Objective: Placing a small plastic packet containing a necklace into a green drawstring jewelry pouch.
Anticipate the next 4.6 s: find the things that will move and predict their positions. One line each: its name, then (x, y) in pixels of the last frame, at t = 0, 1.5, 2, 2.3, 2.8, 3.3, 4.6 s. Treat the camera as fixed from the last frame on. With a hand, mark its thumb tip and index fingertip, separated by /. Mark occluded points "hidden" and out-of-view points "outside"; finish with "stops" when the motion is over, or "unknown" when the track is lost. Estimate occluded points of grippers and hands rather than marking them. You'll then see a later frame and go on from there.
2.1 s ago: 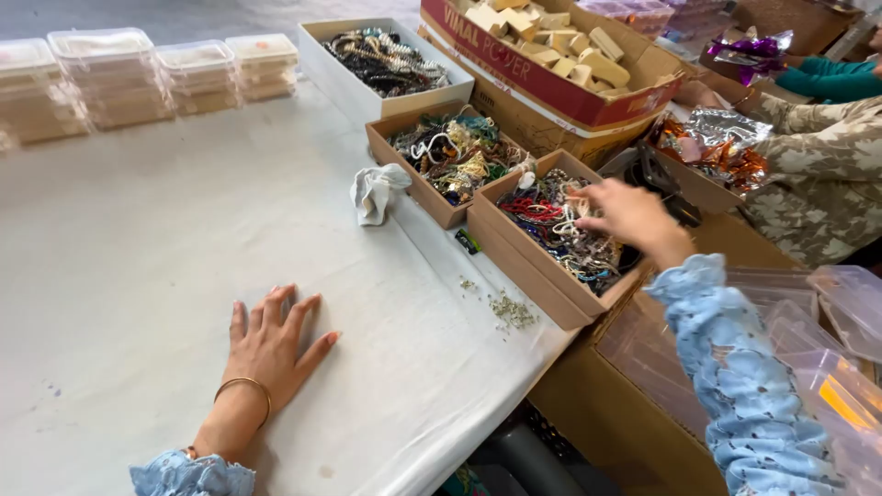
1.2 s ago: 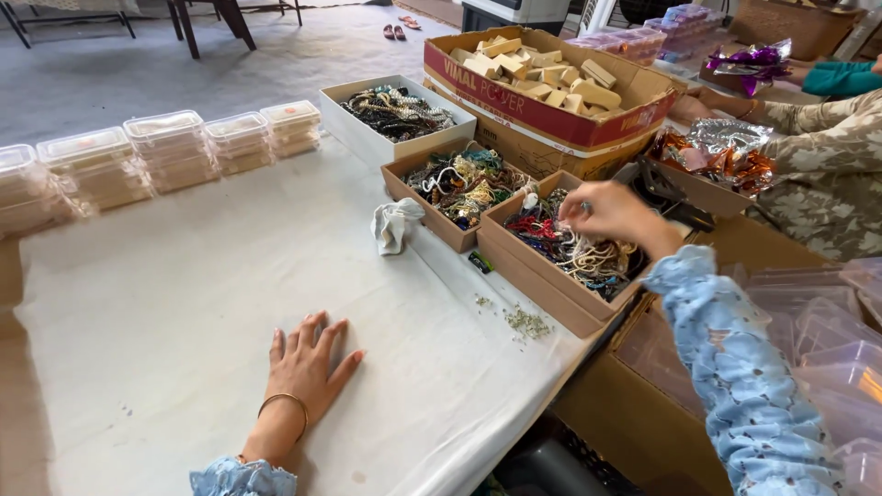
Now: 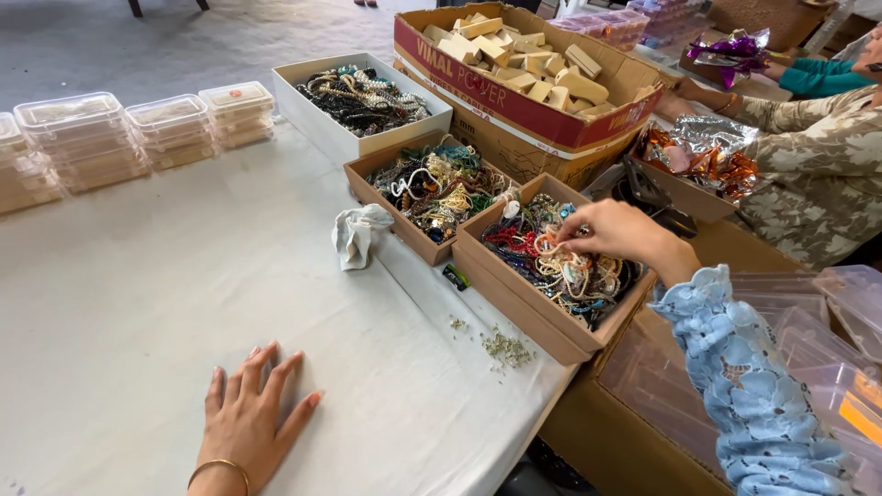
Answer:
pale pink bead necklace: hidden hidden (553, 219) (562, 187) (533, 158) (185, 281) (214, 275)
left hand: (314, 397)/(297, 350) (322, 392)/(305, 348) (322, 392)/(305, 348) (322, 393)/(305, 347) (322, 394)/(303, 347) (147, 303)/(176, 277) (129, 296)/(139, 283)
right hand: (567, 238)/(565, 231) (554, 221)/(550, 219) (562, 213)/(567, 210) (591, 139)/(591, 140) (579, 67)/(574, 71) (209, 184)/(177, 162) (257, 188)/(255, 179)

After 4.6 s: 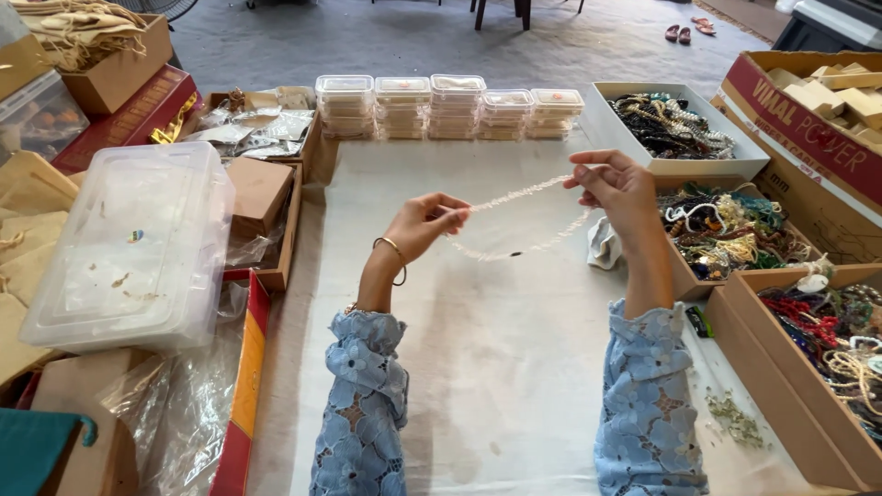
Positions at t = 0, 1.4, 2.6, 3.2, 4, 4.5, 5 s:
pale pink bead necklace: (515, 220) (505, 247) (457, 251) (472, 224) (477, 241) (480, 234) (474, 228)
left hand: (464, 213)/(467, 208) (499, 212)/(509, 212) (446, 174)/(468, 174) (439, 170)/(450, 165) (475, 210)/(484, 214) (474, 208)/(480, 208) (459, 188)/(469, 195)
right hand: (578, 167)/(576, 161) (518, 191)/(519, 188) (468, 223)/(461, 220) (481, 201)/(484, 197) (478, 208)/(475, 192) (486, 198)/(487, 189) (485, 196)/(486, 187)

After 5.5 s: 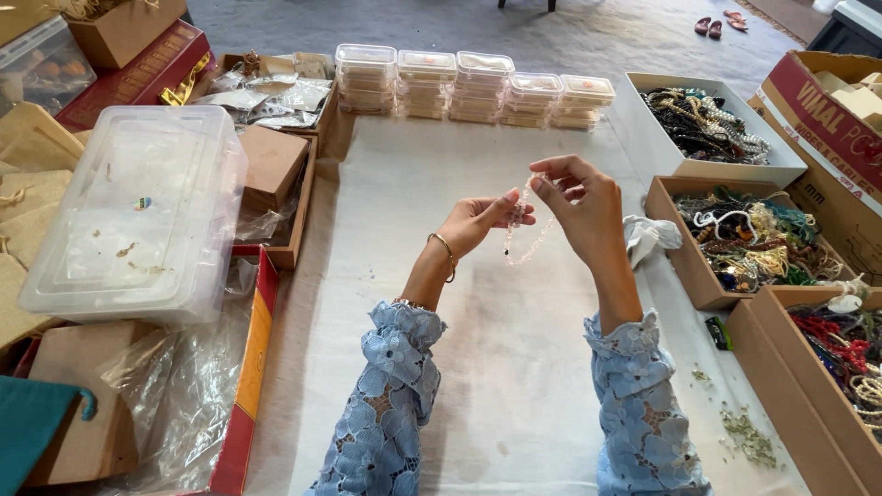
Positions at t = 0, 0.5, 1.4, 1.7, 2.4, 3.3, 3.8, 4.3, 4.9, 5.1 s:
pale pink bead necklace: (522, 226) (514, 218) (480, 195) (493, 211) (509, 219) (499, 202) (491, 176) (498, 199) (512, 218) (508, 207)
left hand: (516, 191)/(528, 210) (503, 174)/(519, 188) (467, 155)/(477, 146) (492, 177)/(498, 170) (523, 204)/(515, 198) (505, 165)/(517, 174) (489, 148)/(498, 141) (492, 192)/(493, 176) (521, 208)/(516, 210) (526, 223)/(515, 206)
right hand: (533, 181)/(534, 169) (530, 185)/(532, 171) (498, 198)/(498, 186) (507, 190)/(501, 172) (523, 187)/(523, 174) (523, 189)/(514, 175) (493, 216)/(490, 194) (516, 200)/(503, 186) (526, 194)/(522, 182) (528, 193)/(522, 179)

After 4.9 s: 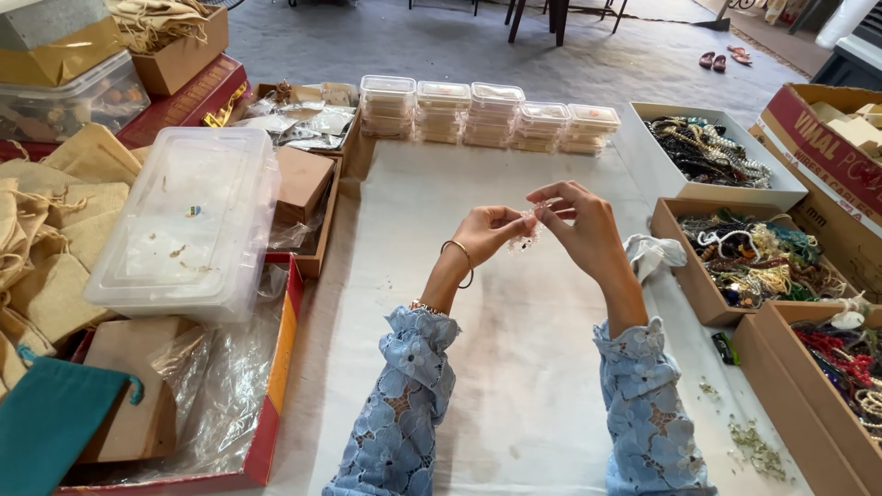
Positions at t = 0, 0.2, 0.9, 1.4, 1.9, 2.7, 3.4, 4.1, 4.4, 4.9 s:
pale pink bead necklace: (524, 230) (521, 220) (511, 211) (514, 223) (514, 222) (514, 244) (511, 213) (499, 191) (502, 198) (510, 211)
left hand: (533, 221)/(528, 223) (538, 235)/(527, 219) (520, 211)/(515, 204) (519, 215)/(515, 207) (520, 217)/(513, 211) (514, 246)/(500, 213) (510, 196)/(492, 184) (490, 174)/(477, 174) (508, 189)/(490, 182) (512, 199)/(506, 194)
right hand: (537, 208)/(533, 196) (539, 206)/(534, 193) (519, 227)/(516, 197) (524, 224)/(517, 199) (524, 225)/(514, 210) (522, 237)/(516, 233) (529, 215)/(521, 212) (528, 209)/(522, 203) (514, 210)/(505, 197) (520, 210)/(527, 192)

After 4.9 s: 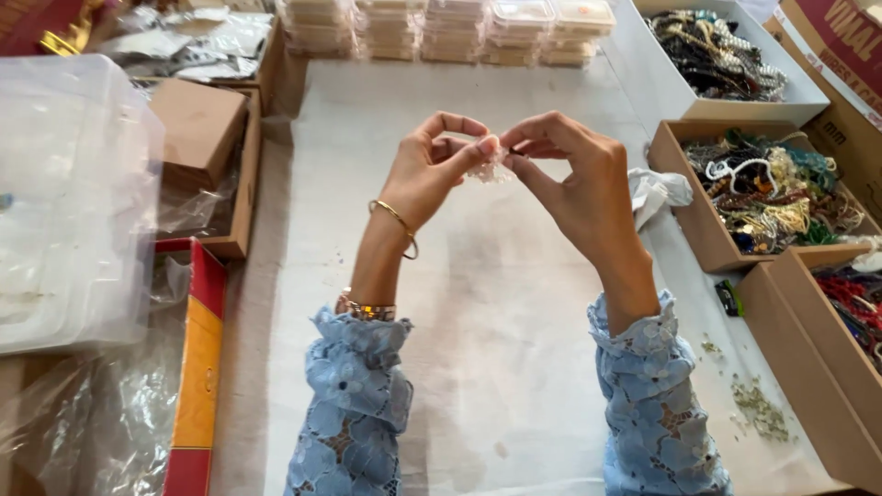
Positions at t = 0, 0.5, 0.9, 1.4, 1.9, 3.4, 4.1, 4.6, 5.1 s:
pale pink bead necklace: (488, 161) (497, 164) (509, 170) (502, 172) (496, 190) (487, 222) (490, 202) (492, 202) (484, 206)
left hand: (491, 143)/(481, 135) (497, 147)/(495, 138) (508, 167)/(504, 141) (495, 163)/(492, 146) (498, 189)/(487, 169) (472, 224)/(472, 210) (484, 277)/(451, 240) (485, 405)/(477, 374) (470, 488)/(473, 468)
right hand: (503, 160)/(512, 135) (504, 152)/(509, 135) (521, 152)/(505, 134) (511, 159)/(507, 140) (503, 186)/(505, 171) (495, 227)/(490, 214) (507, 195)/(503, 181) (502, 189)/(506, 182) (493, 198)/(496, 186)

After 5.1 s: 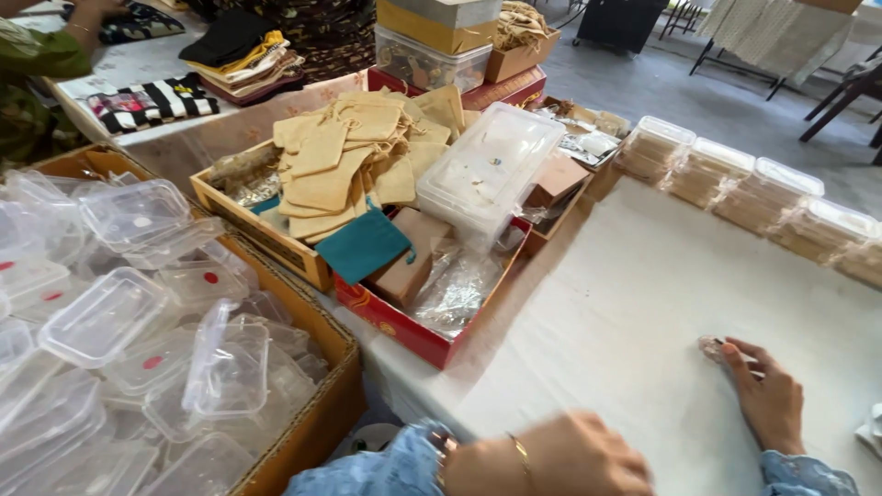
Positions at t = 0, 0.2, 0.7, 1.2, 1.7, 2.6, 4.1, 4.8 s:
large translucent plastic box lid: (492, 161) (492, 161) (495, 168) (502, 108) (484, 135) (476, 157) (488, 170) (488, 170)
left hand: outside/(631, 493) (516, 308)/(510, 308) (517, 216)/(522, 198) (482, 149)/(487, 151) (480, 170)/(479, 166) (518, 183)/(529, 169) (722, 334)/(706, 336) (710, 328)/(687, 303)
right hand: (728, 346)/(734, 341) (728, 348)/(734, 341) (724, 353)/(731, 342) (717, 357)/(725, 346) (716, 357)/(725, 348) (716, 364)/(723, 352) (723, 358)/(752, 343) (755, 356)/(775, 348)

